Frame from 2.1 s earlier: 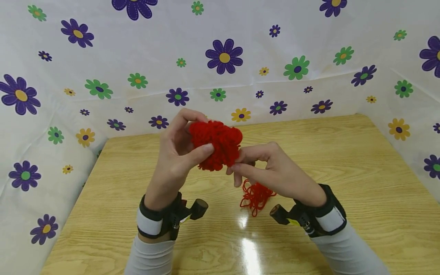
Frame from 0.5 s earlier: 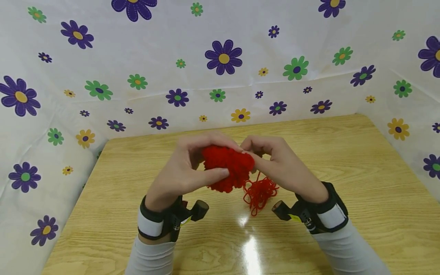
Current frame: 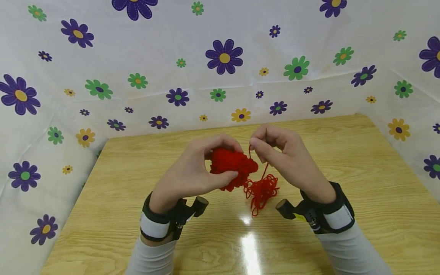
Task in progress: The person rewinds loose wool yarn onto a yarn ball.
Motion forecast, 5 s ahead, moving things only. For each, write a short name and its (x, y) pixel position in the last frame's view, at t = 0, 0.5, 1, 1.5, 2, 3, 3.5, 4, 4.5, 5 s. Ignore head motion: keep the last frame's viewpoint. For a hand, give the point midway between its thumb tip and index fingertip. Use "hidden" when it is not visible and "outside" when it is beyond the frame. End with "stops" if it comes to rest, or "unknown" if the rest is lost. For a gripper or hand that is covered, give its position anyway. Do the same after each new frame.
red yarn ball: (232, 167) (231, 161) (225, 153) (212, 130) (223, 151) (231, 163) (226, 148) (221, 136) (218, 131) (226, 144)
left hand: (230, 163) (236, 158) (227, 146) (203, 119) (216, 136) (235, 157) (225, 142) (218, 126) (209, 123) (213, 130)
right hand: (244, 146) (237, 151) (243, 155) (229, 168) (236, 159) (241, 147) (238, 150) (229, 158) (220, 170) (225, 166)

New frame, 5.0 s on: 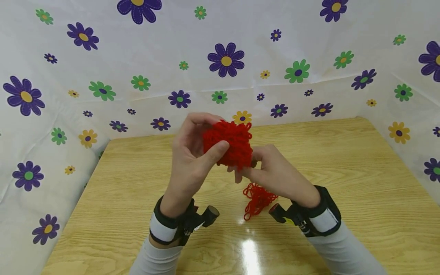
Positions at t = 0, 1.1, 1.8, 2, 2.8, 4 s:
red yarn ball: (228, 144) (235, 159) (232, 161) (231, 158) (223, 139) (233, 145)
left hand: (215, 131) (228, 147) (233, 155) (234, 152) (222, 131) (222, 133)
right hand: (227, 166) (241, 146) (242, 147) (237, 151) (226, 161) (231, 163)

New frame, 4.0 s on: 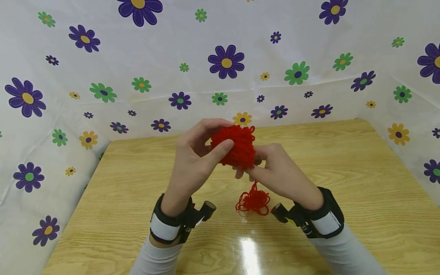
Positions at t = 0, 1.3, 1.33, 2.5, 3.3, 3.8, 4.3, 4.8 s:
red yarn ball: (233, 146) (233, 164) (233, 164) (223, 144) (217, 133) (215, 133) (219, 141) (226, 160)
left hand: (223, 134) (233, 158) (233, 158) (224, 141) (215, 129) (209, 127) (213, 132) (226, 151)
right hand: (231, 164) (244, 150) (244, 149) (237, 157) (226, 163) (222, 169) (223, 168) (236, 159)

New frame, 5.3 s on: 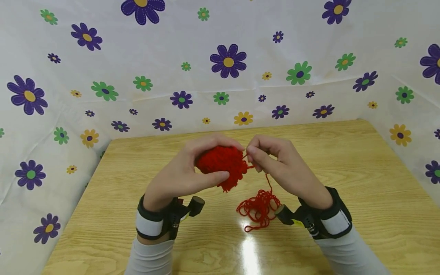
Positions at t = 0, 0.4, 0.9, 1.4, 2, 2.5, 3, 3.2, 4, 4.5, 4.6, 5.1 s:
red yarn ball: (222, 164) (213, 152) (215, 143) (208, 135) (230, 161) (222, 140) (215, 134) (217, 137) (226, 162) (227, 165) (226, 165) (228, 168)
left hand: (226, 158) (219, 147) (215, 138) (200, 125) (234, 155) (225, 136) (214, 128) (214, 128) (226, 148) (230, 154) (231, 157) (235, 162)
right hand: (241, 156) (240, 156) (235, 161) (224, 178) (245, 148) (229, 163) (220, 176) (220, 176) (234, 154) (241, 150) stops

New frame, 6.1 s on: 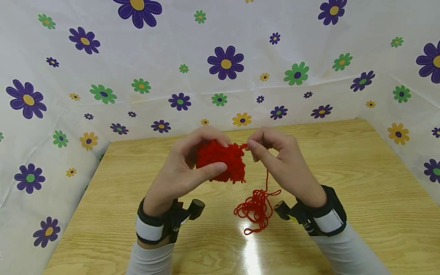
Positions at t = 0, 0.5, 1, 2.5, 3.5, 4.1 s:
red yarn ball: (221, 160) (210, 140) (219, 138) (240, 170) (229, 148) (222, 137)
left hand: (220, 153) (205, 130) (218, 134) (240, 169) (223, 146) (222, 135)
right hand: (240, 147) (222, 164) (222, 173) (249, 143) (235, 161) (223, 177)

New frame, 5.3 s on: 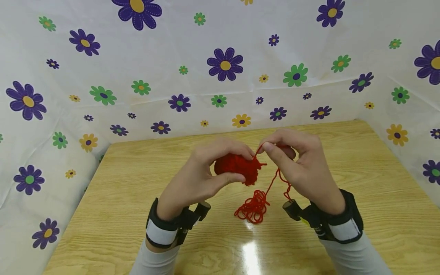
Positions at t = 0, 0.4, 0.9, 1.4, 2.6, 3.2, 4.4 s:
red yarn ball: (236, 167) (239, 173) (238, 171) (226, 149) (226, 143) (231, 150) (238, 170)
left hand: (239, 167) (239, 175) (236, 170) (222, 147) (227, 140) (234, 146) (241, 166)
right hand: (253, 148) (247, 148) (239, 149) (234, 152) (230, 171) (238, 166) (244, 154)

